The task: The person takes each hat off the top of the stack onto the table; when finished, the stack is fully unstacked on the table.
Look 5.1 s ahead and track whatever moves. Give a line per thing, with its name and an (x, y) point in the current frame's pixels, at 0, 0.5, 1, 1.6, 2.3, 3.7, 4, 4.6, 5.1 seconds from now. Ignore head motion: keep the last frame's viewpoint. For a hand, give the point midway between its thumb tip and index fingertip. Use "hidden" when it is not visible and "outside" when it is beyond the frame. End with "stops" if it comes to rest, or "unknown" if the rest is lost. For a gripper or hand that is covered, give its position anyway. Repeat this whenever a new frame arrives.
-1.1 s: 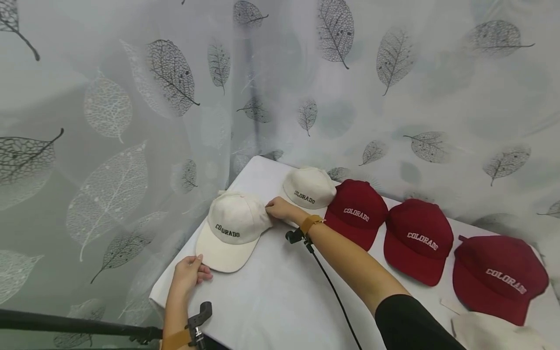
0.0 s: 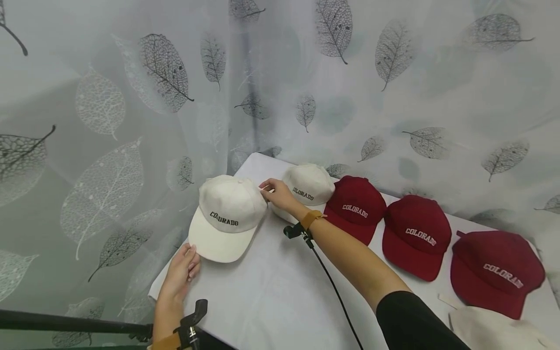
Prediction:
white Colorado baseball cap: (227, 219) (230, 215) (233, 215) (309, 219) (445, 294) (424, 332) stops
left hand: (198, 246) (202, 241) (205, 240) (277, 242) (378, 319) (324, 290) (242, 242) (208, 255) (212, 256)
right hand: (263, 191) (264, 192) (264, 185) (338, 178) (448, 250) (440, 272) (402, 215) (286, 193) (266, 200)

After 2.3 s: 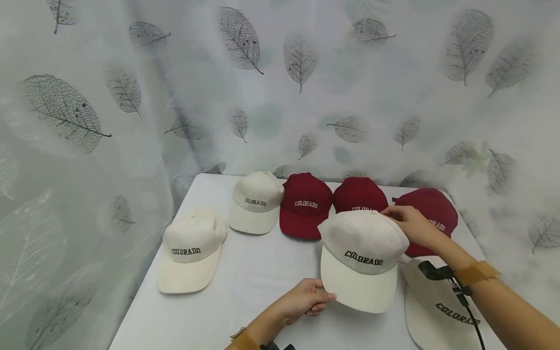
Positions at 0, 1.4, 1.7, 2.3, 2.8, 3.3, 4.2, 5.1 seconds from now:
white Colorado baseball cap: (363, 260) (344, 298) stops
white Colorado baseball cap: (190, 252) (190, 252) (190, 252) (190, 252) (186, 250) (188, 250) (240, 226) (291, 277)
left hand: (335, 297) (286, 287) (198, 265) (165, 290) (171, 289) (174, 287) (226, 278) (264, 331)
right hand: (380, 219) (380, 239) (338, 198) (235, 204) (218, 216) (218, 224) (266, 188) (323, 238)

